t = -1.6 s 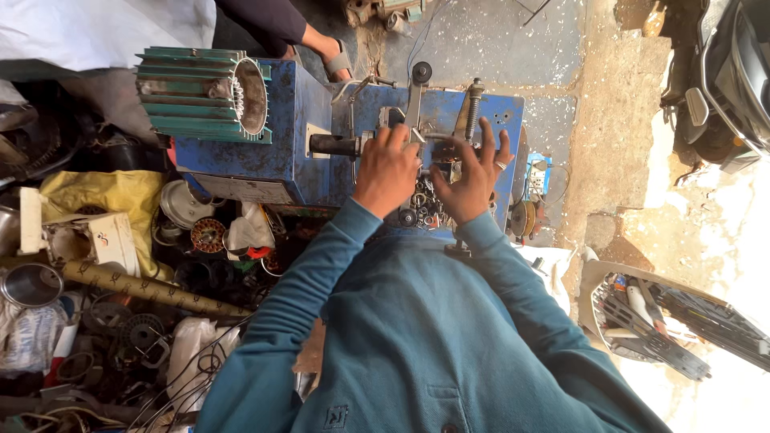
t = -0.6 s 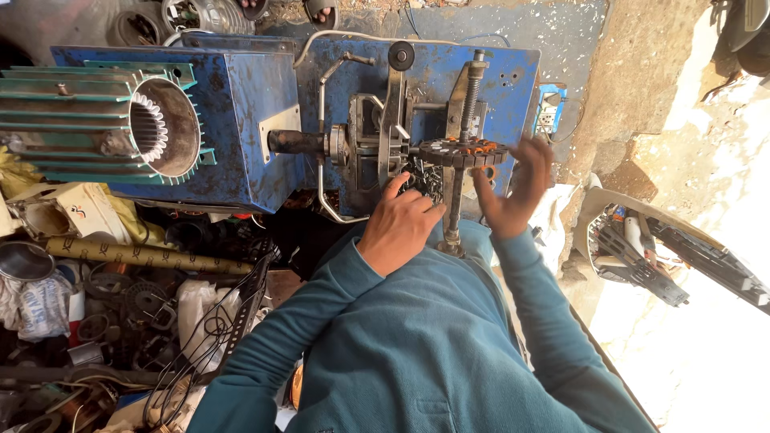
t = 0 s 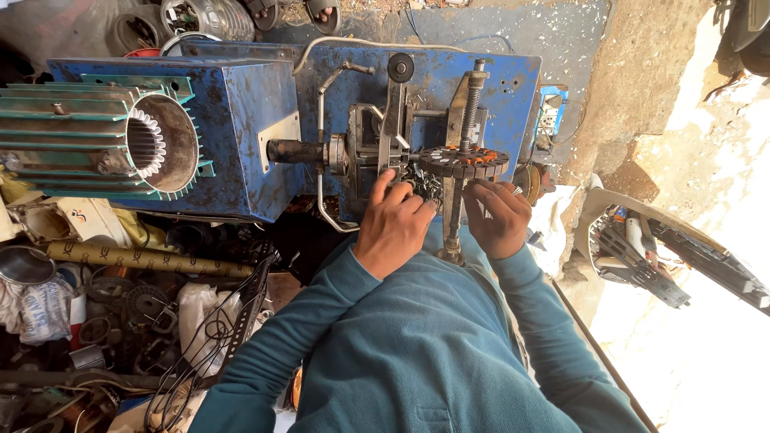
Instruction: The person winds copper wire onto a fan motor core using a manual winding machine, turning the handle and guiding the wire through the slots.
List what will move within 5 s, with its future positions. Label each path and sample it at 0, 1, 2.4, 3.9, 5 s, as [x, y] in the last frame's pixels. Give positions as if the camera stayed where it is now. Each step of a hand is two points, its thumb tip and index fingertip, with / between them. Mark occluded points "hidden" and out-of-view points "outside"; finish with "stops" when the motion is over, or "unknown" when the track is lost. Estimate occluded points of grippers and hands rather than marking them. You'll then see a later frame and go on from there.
copper-wound fan motor core: [463, 161] [478, 165] [485, 163] [479, 165] [492, 155]
left hand: [428, 213]/[431, 205] [470, 141]/[462, 140] [453, 221]/[453, 213] [447, 210]/[447, 198] [491, 141]/[482, 141]
right hand: [467, 191]/[471, 187] [467, 193]/[474, 182] [501, 175]/[473, 158] [506, 172]/[475, 154] [482, 170]/[476, 165]

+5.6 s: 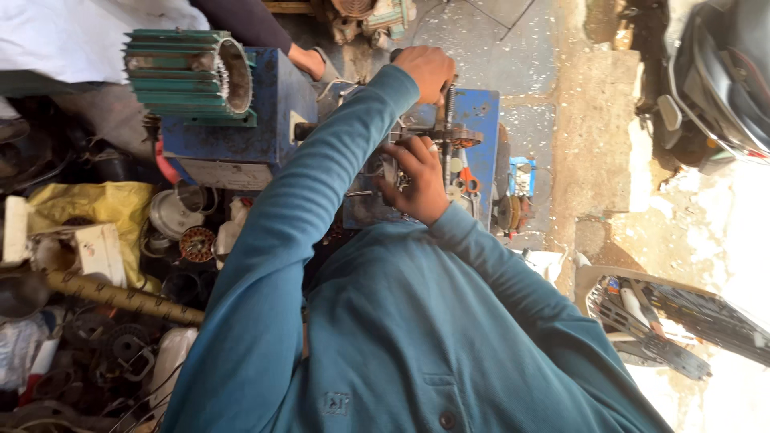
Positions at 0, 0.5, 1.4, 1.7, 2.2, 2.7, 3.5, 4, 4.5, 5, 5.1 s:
copper-wound fan motor core: [456, 137] [456, 137] [456, 140] [444, 142] [408, 141] [415, 139] [425, 137] [424, 136] [423, 133] [428, 136] [431, 137]
metal lever bar with black knobs: [392, 131] [394, 135] [402, 138] [398, 143] [397, 140] [403, 142] [403, 146] [410, 153] [410, 153] [408, 149] [406, 145]
left hand: [437, 104]/[436, 90] [437, 99]/[436, 85] [424, 63]/[427, 66] [427, 67]/[425, 66] [426, 66]/[427, 59] [435, 66]/[430, 63] [436, 66]/[431, 65] [448, 69]/[446, 64] [448, 68]/[447, 64] [448, 62]/[444, 65] [443, 61]/[440, 64]
right hand: [374, 187]/[376, 158] [504, 138]/[509, 127] [460, 151]/[473, 133] [472, 125]/[481, 118] [395, 146]/[404, 142] [399, 144]/[404, 140] [442, 134]/[433, 130] [435, 134]/[427, 131] [429, 134]/[427, 127] [437, 137]/[423, 133] [437, 138]/[426, 132]

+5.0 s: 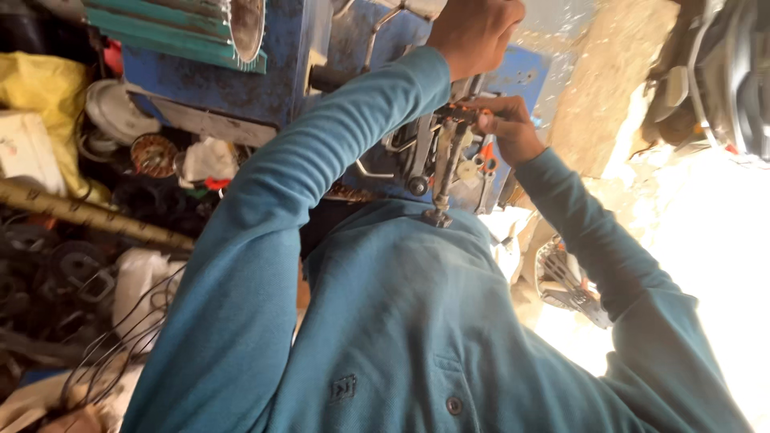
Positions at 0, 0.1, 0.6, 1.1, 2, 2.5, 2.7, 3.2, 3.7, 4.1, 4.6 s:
metal lever bar with black knobs: [430, 115] [430, 114] [445, 111] stops
left hand: [513, 24]/[506, 26] [510, 23]/[505, 27] [384, 56]/[393, 24] [81, 66]/[86, 37] [201, 168]/[158, 181] [282, 200]/[311, 190] [294, 180]/[300, 178] [313, 164]/[319, 159] stops
right hand: [479, 121]/[460, 109] [478, 121]/[463, 107] [541, 73]/[532, 58] [555, 86]/[529, 69] [497, 60]/[497, 61] [476, 70]/[480, 65] [474, 71]/[478, 65] [475, 74]/[478, 69] [470, 76]/[468, 74] [472, 77]/[472, 72] [472, 74]/[475, 59]

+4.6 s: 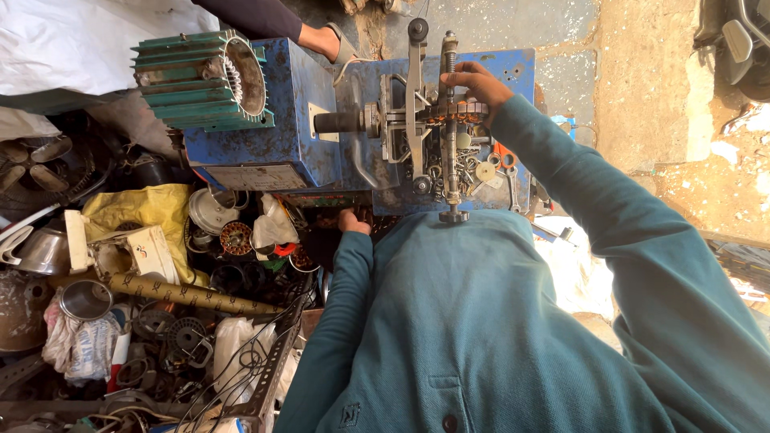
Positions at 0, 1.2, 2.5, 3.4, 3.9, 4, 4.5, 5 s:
left hand: [348, 204]/[351, 199] [188, 139]/[197, 129] [190, 141]/[199, 126] [200, 139]/[205, 129] [206, 153]/[210, 141] [208, 155]/[214, 143] [210, 155]/[217, 147] [210, 154]/[219, 148]
right hand: [447, 79]/[452, 68] [447, 79]/[452, 68] [446, 79]/[450, 69] [447, 80]/[449, 72] [447, 95]/[451, 86] [447, 97]/[448, 89] [449, 97]/[451, 90] [450, 97]/[455, 89]

